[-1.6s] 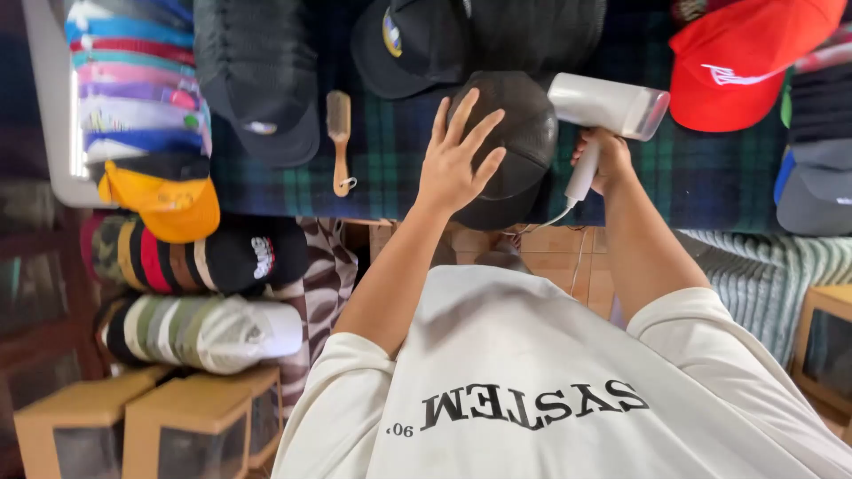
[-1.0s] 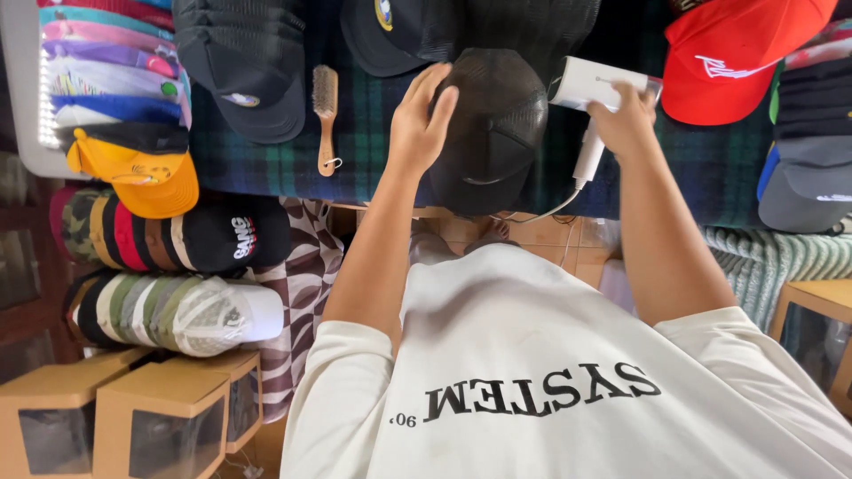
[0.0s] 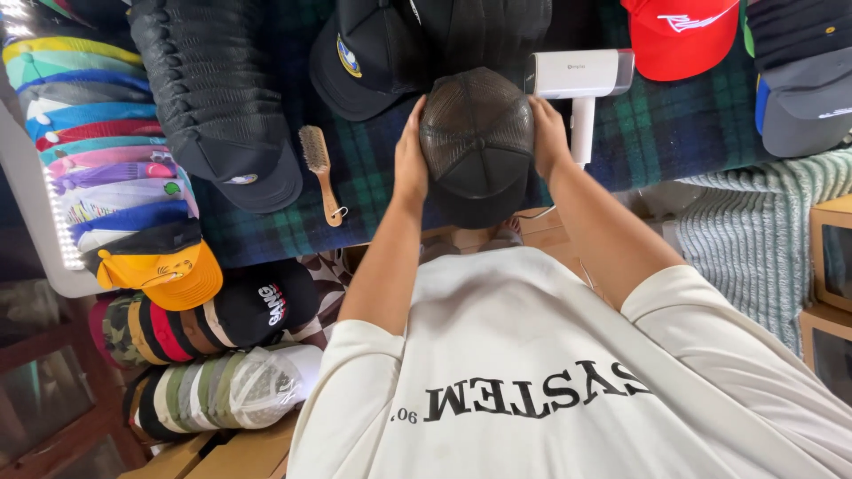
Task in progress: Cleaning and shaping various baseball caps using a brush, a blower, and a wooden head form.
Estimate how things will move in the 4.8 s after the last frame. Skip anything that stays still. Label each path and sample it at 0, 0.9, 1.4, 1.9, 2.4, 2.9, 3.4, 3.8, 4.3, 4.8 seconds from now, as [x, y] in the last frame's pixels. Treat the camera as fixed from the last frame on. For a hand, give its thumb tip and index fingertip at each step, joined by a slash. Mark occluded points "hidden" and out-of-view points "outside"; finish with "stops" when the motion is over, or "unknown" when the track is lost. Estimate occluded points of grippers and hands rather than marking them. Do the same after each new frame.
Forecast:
left hand: [411, 115]/[424, 95] [415, 166]/[436, 177] [418, 157]/[432, 176] [417, 159]/[439, 171] [422, 157]/[437, 176] [424, 173]/[444, 186] [425, 183]/[454, 184] [422, 182]/[446, 183] [414, 155]/[428, 171] [422, 156]/[436, 174]
right hand: [527, 96]/[516, 93] [519, 138]/[501, 148] [523, 125]/[503, 150] [524, 137]/[506, 151] [524, 140]/[501, 151] [518, 151]/[493, 168] [518, 160]/[490, 178] [517, 158]/[498, 173] [522, 126]/[509, 141] [522, 136]/[506, 153]

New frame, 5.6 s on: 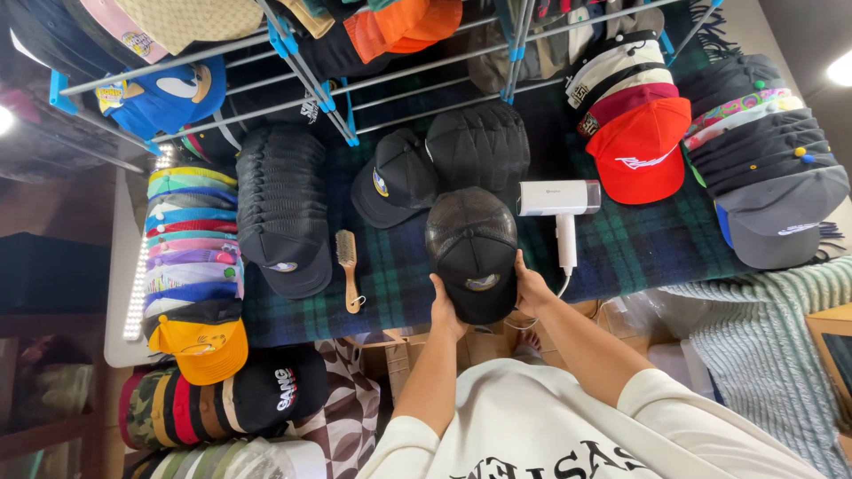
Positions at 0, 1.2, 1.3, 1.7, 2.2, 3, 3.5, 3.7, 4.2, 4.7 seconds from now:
black mesh cap with eagle badge: [473, 254] [472, 254] [472, 256] [470, 255] [469, 253] [479, 191] [477, 196] [488, 209] [485, 210] [517, 177]
left hand: [434, 265]/[460, 275] [430, 285]/[435, 291] [429, 275]/[436, 280] [425, 267]/[434, 274] [423, 264]/[435, 265] [422, 224]/[451, 211] [421, 232]/[452, 225] [434, 236]/[466, 237] [418, 234]/[453, 228] [432, 239]/[445, 215]
right hand: [520, 253]/[512, 277] [523, 249]/[518, 259] [521, 243]/[517, 252] [515, 245]/[507, 258] [520, 252]/[509, 256] [554, 194]/[527, 200] [571, 203]/[548, 206] [538, 205]/[515, 204] [551, 209]/[524, 207] [603, 184]/[568, 181]

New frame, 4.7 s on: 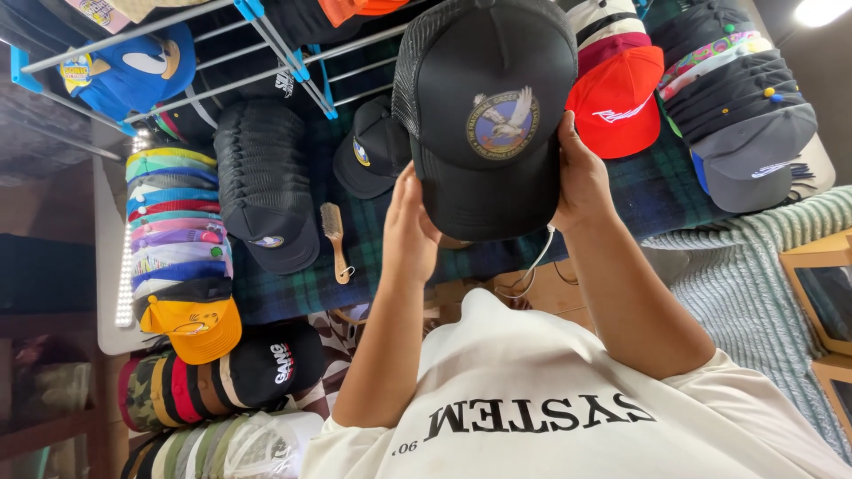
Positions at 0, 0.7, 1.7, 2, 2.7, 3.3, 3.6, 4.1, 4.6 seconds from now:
black mesh cap with eagle badge: [487, 114] [548, 107] [553, 101] [514, 145] [395, 201] [413, 204] [459, 224] [463, 233] [466, 226]
left hand: [408, 183]/[421, 161] [456, 158]/[450, 130] [496, 175]/[476, 161] [422, 167]/[445, 140] [309, 186]/[342, 183] [339, 190]/[376, 187] [406, 219]/[422, 231] [408, 222]/[419, 231] [427, 200]/[408, 213]
right hand: [572, 115]/[538, 115] [809, 10]/outside [641, 65]/[596, 59] [599, 86]/[564, 87] [464, 155]/[460, 179] [460, 169]/[451, 153] [508, 186]/[506, 175] [502, 199]/[495, 188] [508, 199]/[497, 193]

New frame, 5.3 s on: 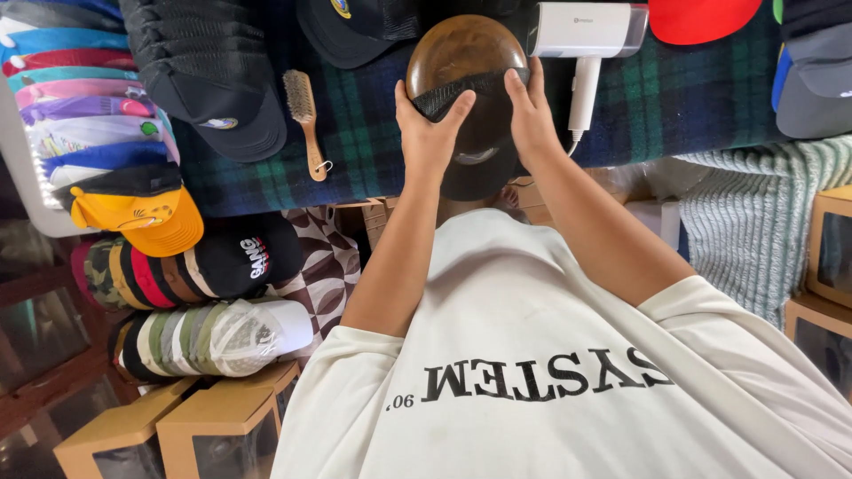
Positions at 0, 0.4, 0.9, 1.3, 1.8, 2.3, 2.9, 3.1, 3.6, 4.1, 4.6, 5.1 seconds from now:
black mesh cap with eagle badge: [471, 130] [470, 131] [469, 130] [470, 128] [471, 178] [438, 186] [492, 130] [518, 131] [545, 122] [343, 152] [227, 136] [240, 120]
left hand: [469, 94]/[397, 85] [434, 87]/[402, 75] [404, 57]/[418, 41] [391, 55]/[422, 45] [386, 101]/[402, 98] [365, 159]/[409, 155] [415, 104]/[455, 120] [451, 103]/[490, 119] [466, 110]/[504, 124] [263, 171]/[301, 150] [209, 174]/[189, 163] [213, 143]/[191, 130]
right hand: [512, 71]/[536, 57] [518, 79]/[526, 61] [520, 45]/[504, 30] [524, 43]/[500, 41] [531, 102]/[524, 111] [504, 142]/[472, 153] [553, 81]/[520, 101] [565, 94]/[535, 110] [602, 66]/[565, 89] [407, 133]/[380, 121] [267, 135]/[275, 120] [276, 119]/[287, 107]

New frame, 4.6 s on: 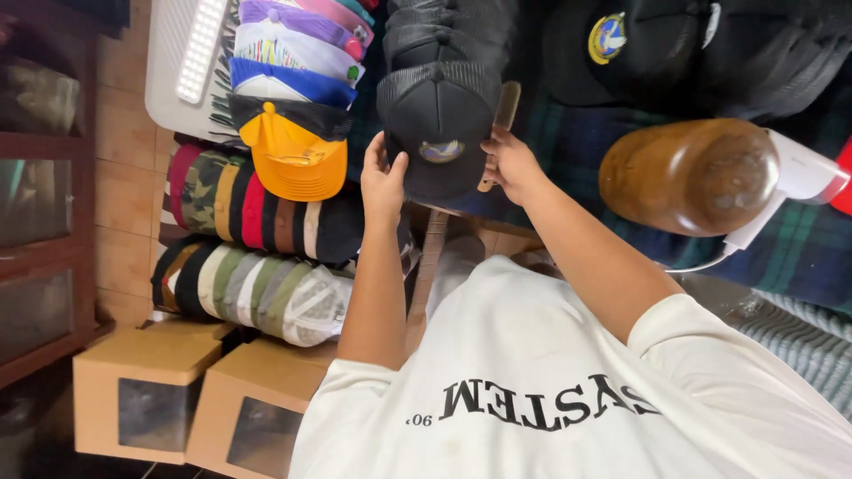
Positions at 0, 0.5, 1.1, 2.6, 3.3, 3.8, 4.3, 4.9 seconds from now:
black mesh cap with eagle badge: [626, 47] [626, 47] [626, 47] [738, 127] [690, 190] [693, 189] [707, 190] [709, 190]
left hand: [403, 154]/[382, 133] [399, 120]/[382, 98] [390, 119]/[386, 102] [632, 136]/[660, 95] [642, 258]/[636, 229] [667, 266]/[646, 241] [666, 241]/[626, 205] [662, 244]/[609, 179]
right hand: [479, 143]/[481, 128] [475, 125]/[483, 116] [492, 129]/[493, 122] [736, 107]/[721, 68] [755, 133]/[741, 123] [769, 127]/[743, 124] [807, 183]/[782, 155] [806, 197]/[791, 160]

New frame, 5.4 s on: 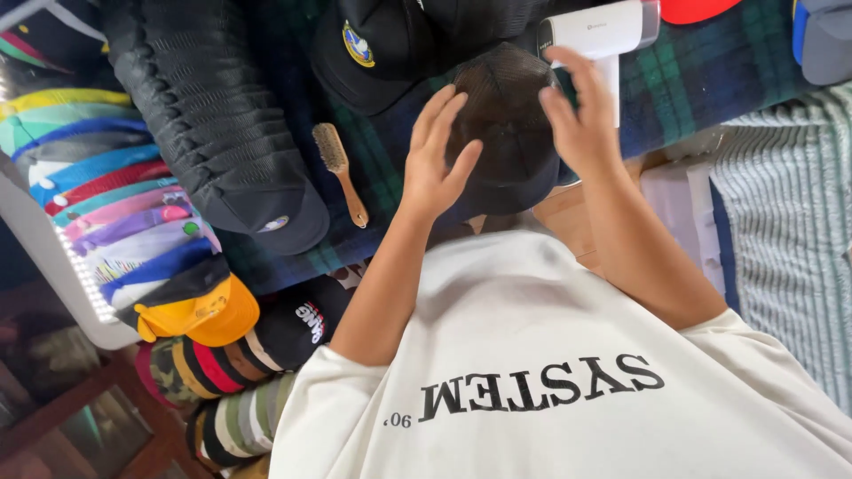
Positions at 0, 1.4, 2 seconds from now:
black mesh cap with eagle badge: [499, 126] [467, 153] [494, 144]
wooden brush: [338, 169] [489, 118] [480, 112]
left hand: [475, 140]/[463, 97] [448, 177]/[442, 148] [443, 148]/[459, 120]
right hand: [549, 92]/[549, 55] [509, 73]/[503, 47] [551, 107]/[547, 79]

